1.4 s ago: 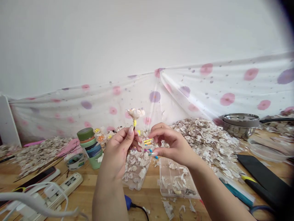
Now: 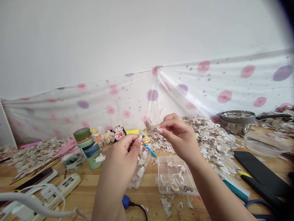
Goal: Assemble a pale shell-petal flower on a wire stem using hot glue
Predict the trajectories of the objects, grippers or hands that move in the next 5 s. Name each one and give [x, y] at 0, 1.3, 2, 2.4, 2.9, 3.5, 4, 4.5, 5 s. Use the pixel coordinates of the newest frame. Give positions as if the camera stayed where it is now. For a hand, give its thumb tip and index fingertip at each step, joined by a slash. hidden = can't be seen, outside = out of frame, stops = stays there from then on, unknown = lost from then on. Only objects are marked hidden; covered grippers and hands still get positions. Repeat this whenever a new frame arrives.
pale shell-petal flower on wire stem: [150, 125] [150, 127] [151, 127] [152, 127] [152, 120] [170, 120] [176, 120] [176, 120] [171, 119]
left hand: [141, 137]/[140, 149] [140, 139]/[141, 144] [143, 140]/[139, 155] [143, 140]/[142, 153] [144, 133]/[144, 150] [159, 136]/[161, 134] [156, 138]/[163, 133] [158, 139]/[164, 136] [156, 136]/[160, 134]
right hand: [158, 129]/[158, 129] [157, 130]/[159, 131] [158, 129]/[160, 130] [158, 128]/[163, 127] [162, 127]/[171, 114] [164, 127]/[161, 126] [167, 129]/[166, 127] [167, 128]/[171, 131] [165, 130]/[162, 126]

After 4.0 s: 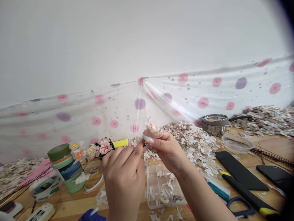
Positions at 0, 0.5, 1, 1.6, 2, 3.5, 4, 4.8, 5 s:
pale shell-petal flower on wire stem: [154, 131] [155, 131] [150, 130] [145, 129] [137, 138] [140, 152] [142, 148] [140, 152] [142, 151]
left hand: [137, 150]/[144, 144] [140, 151]/[145, 147] [138, 147]/[141, 145] [137, 146]/[140, 141] [140, 142]/[138, 145] [141, 147]/[139, 143] [147, 149]/[141, 142] [143, 149]/[140, 136] [144, 148]/[142, 135]
right hand: [145, 141]/[145, 139] [145, 140]/[150, 142] [143, 142]/[141, 138] [137, 151]/[139, 141] [141, 155]/[137, 149] [145, 147]/[134, 150] [147, 146]/[141, 151] [139, 148]/[132, 150] [140, 148]/[133, 150]

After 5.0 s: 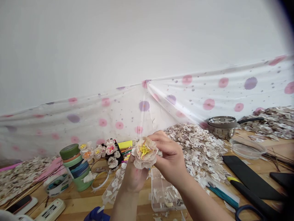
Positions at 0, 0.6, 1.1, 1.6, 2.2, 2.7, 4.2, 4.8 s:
pale shell-petal flower on wire stem: [145, 153] [145, 153] [132, 157] [96, 160] [103, 141] [98, 142] [126, 142] [102, 153]
pale shell petal: hidden hidden hidden hidden hidden hidden [137, 185] [143, 209]
right hand: [143, 150]/[137, 152] [143, 149]/[138, 153] [152, 148]/[149, 140] [147, 137]/[149, 152] [133, 189]/[131, 185] [132, 184]/[131, 183] [139, 182]/[138, 185] [143, 207]/[137, 199]

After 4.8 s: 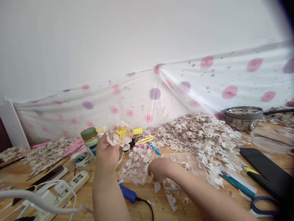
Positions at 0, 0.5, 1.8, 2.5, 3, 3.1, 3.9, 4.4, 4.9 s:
pale shell-petal flower on wire stem: [120, 135] [135, 138] [130, 122] [127, 123] [132, 124] [132, 123] [135, 124] stops
blue hot glue gun: [128, 193] [128, 193] [133, 169] [169, 118] [160, 139] [160, 139] [159, 138] [157, 139] [156, 139]
left hand: [127, 133]/[123, 130] [124, 132]/[126, 133] [112, 136]/[116, 130] [108, 136]/[114, 129] [113, 133]/[120, 128] [114, 133]/[120, 128] [119, 132]/[125, 128] stops
right hand: [156, 185]/[150, 178] [152, 154]/[149, 154] [130, 175]/[132, 171] [159, 127]/[159, 125] [147, 148]/[158, 151] [148, 147]/[157, 151] [149, 146]/[159, 150] stops

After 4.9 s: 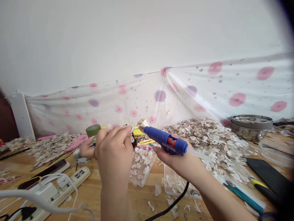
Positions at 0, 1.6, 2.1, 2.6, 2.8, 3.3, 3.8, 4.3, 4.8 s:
pale shell-petal flower on wire stem: [142, 125] hidden hidden [135, 123] [135, 124] [160, 147] [161, 151] stops
blue hot glue gun: [165, 140] [123, 187] [123, 190] [140, 194] stops
pale shell petal: [158, 190] [158, 190] [158, 190] [158, 190] [157, 184] [177, 136] [172, 146] stops
right hand: [156, 148]/[165, 153] [124, 200]/[123, 198] [135, 203]/[134, 193] [162, 193]/[157, 184] [160, 185]/[157, 180] [178, 135]/[177, 135] [173, 143]/[167, 147] stops

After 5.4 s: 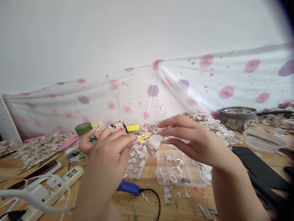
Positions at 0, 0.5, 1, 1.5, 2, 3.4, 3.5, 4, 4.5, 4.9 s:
pale shell-petal flower on wire stem: [153, 144] [156, 152] [160, 157] [152, 162] hidden [152, 151] [152, 151] [154, 151] [156, 153] [158, 159]
pale shell petal: [155, 141] [158, 149] [162, 153] [156, 148] hidden hidden hidden hidden hidden hidden
left hand: [124, 142]/[136, 141] [127, 145]/[141, 143] [130, 145]/[144, 149] [142, 144]/[142, 152] unknown
right hand: [170, 138]/[158, 134] [171, 141]/[154, 146] [173, 143]/[158, 148] [185, 135]/[170, 124] [180, 126]/[172, 120] [172, 160]/[155, 156] [174, 161]/[157, 156] [177, 155]/[162, 152] [179, 156]/[170, 145] [183, 168]/[198, 158]

